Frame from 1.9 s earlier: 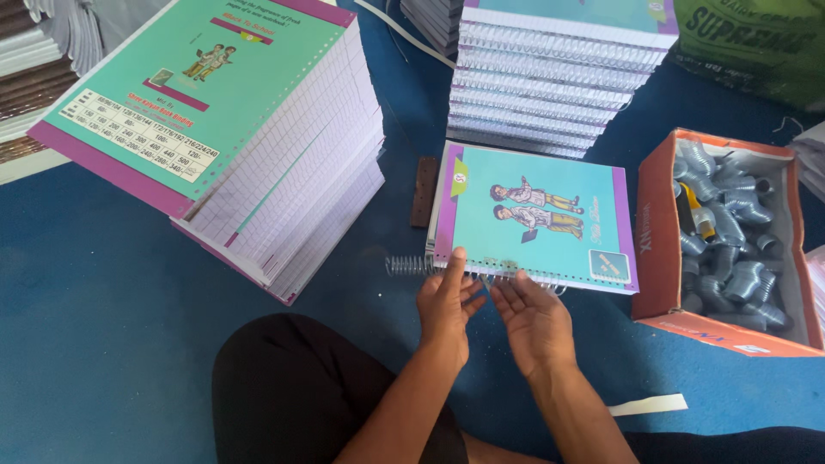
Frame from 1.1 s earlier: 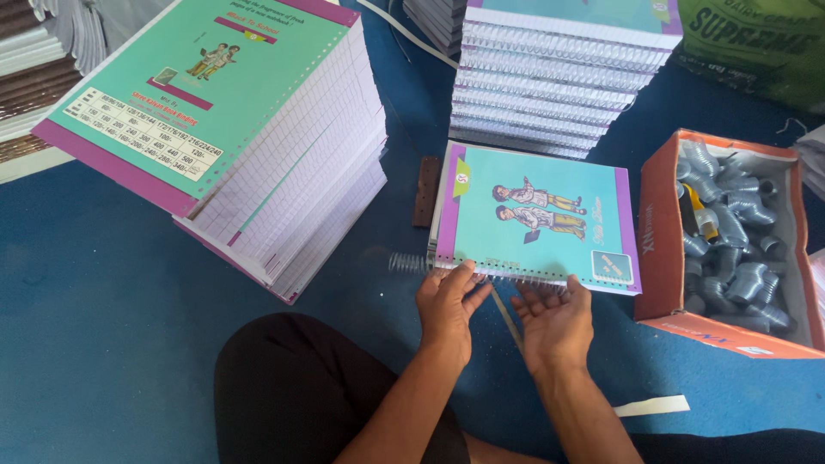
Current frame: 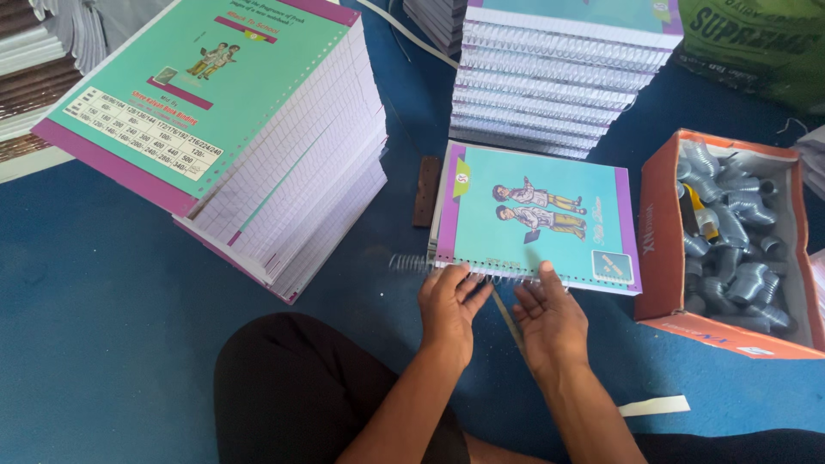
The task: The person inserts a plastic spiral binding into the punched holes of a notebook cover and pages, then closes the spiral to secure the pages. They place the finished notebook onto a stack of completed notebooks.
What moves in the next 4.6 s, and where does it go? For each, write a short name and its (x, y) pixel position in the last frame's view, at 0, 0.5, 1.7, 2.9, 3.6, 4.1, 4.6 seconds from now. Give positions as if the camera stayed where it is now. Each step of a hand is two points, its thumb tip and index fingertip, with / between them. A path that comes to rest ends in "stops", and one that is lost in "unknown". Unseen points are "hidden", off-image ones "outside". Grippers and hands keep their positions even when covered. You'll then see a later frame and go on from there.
right hand: (547, 268)/(536, 273) (536, 269)/(527, 275) (540, 261)/(521, 275) (546, 283)/(538, 271) (540, 282)/(529, 284) (539, 281)/(528, 284) (572, 281)/(535, 282)

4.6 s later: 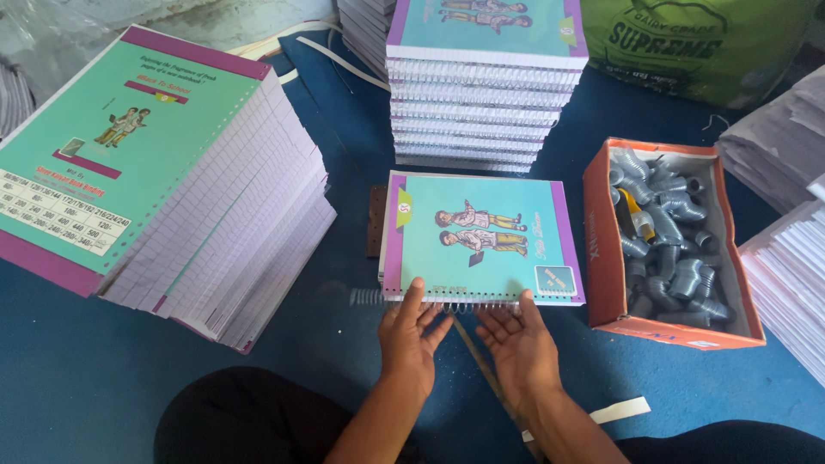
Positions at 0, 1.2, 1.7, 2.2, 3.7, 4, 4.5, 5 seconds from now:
left hand: (419, 284)/(423, 292) (402, 276)/(411, 288) (422, 285)/(421, 297) (408, 280)/(409, 293) (412, 279)/(414, 295) (395, 281)/(407, 284) (401, 281)/(408, 292) (412, 287)/(412, 291)
right hand: (531, 292)/(498, 295) (501, 301)/(498, 294) (498, 301)/(495, 296) (499, 301)/(494, 297) (502, 300)/(497, 292) (503, 289)/(492, 302) (534, 296)/(508, 292) (525, 289)/(508, 286)

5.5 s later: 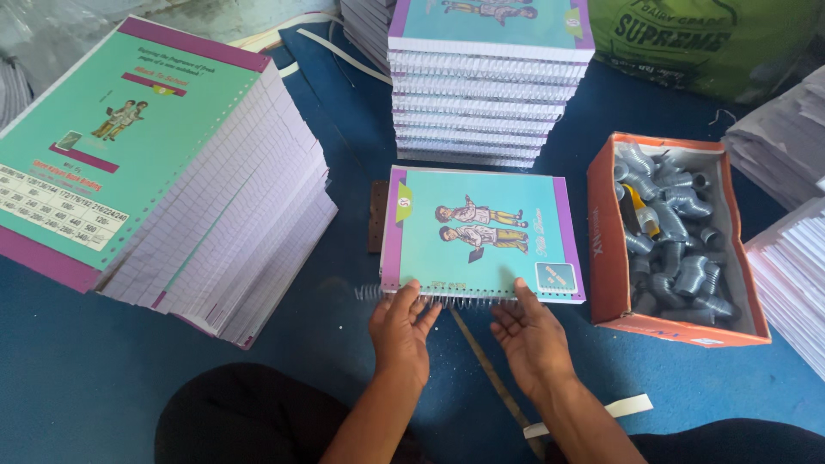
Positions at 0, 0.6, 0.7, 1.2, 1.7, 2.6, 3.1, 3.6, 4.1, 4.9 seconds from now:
right hand: (521, 280)/(506, 290) (522, 285)/(510, 295) (528, 282)/(509, 296) (524, 284)/(503, 294) (522, 286)/(504, 292) (546, 289)/(516, 293) (523, 291)/(513, 290) (513, 287)/(503, 294) stops

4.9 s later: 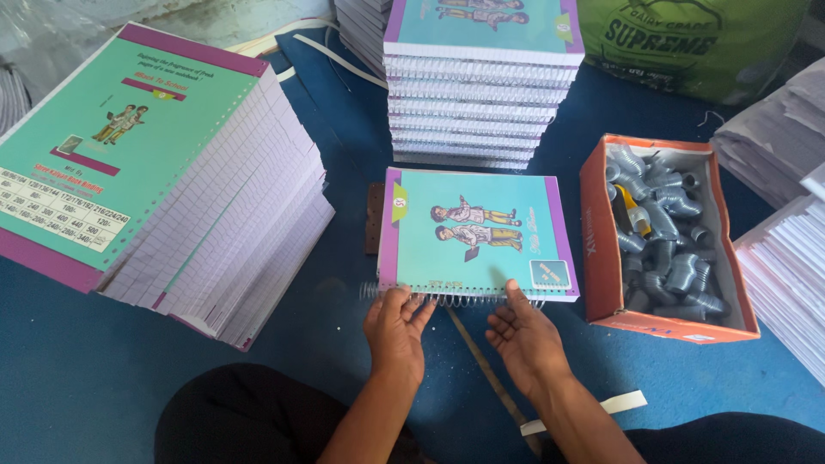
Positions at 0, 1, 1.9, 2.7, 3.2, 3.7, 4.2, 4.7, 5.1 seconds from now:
left hand: (405, 284)/(406, 282) (412, 274)/(415, 289) (415, 278)/(416, 284) (409, 274)/(415, 281) (413, 285)/(414, 282) (414, 283)/(416, 279) (423, 278)/(428, 286) (430, 276)/(435, 292) (414, 286)/(420, 282)
right hand: (513, 282)/(500, 300) (528, 283)/(513, 281) (536, 284)/(511, 290) (523, 285)/(511, 298) (527, 290)/(517, 286) (525, 291)/(520, 286) (520, 289)/(511, 292) (554, 294)/(528, 289) (554, 286)/(526, 301)

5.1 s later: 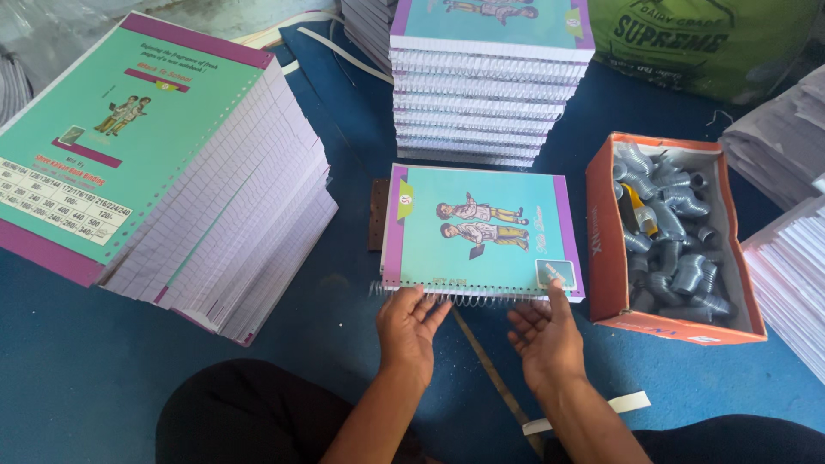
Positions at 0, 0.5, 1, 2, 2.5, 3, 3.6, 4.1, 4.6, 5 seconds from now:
left hand: (417, 283)/(422, 279) (414, 276)/(415, 289) (422, 282)/(422, 283) (427, 282)/(427, 285) (411, 279)/(418, 284) (417, 280)/(421, 278) (403, 274)/(410, 274) (414, 269)/(416, 286) (418, 275)/(422, 284) (425, 279)/(425, 279)
right hand: (558, 285)/(529, 300) (562, 285)/(528, 292) (533, 284)/(516, 286) (526, 285)/(509, 289) (519, 285)/(507, 292) (550, 286)/(523, 289) (564, 287)/(524, 287) (545, 284)/(528, 278) (531, 289)/(524, 281) (532, 286)/(520, 287)

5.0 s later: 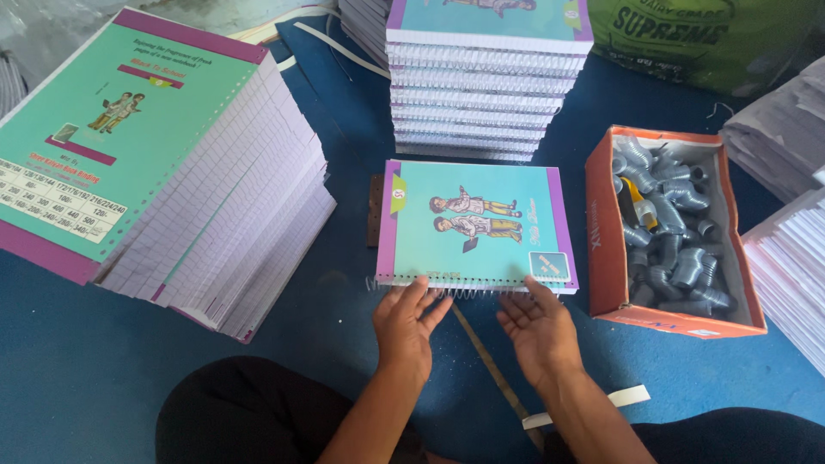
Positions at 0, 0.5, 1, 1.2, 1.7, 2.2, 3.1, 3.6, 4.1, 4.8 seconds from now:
left hand: (424, 275)/(424, 275) (411, 271)/(415, 277) (413, 271)/(421, 282) (408, 270)/(418, 285) (402, 267)/(415, 282) (406, 274)/(412, 276) stops
right hand: (532, 281)/(520, 282) (529, 281)/(517, 280) (527, 281)/(518, 279) (522, 282)/(515, 283) (535, 281)/(519, 282) (567, 281)/(539, 275) (543, 284)/(529, 276) (544, 284)/(531, 280) (544, 283)/(530, 278) (566, 277)/(540, 287)

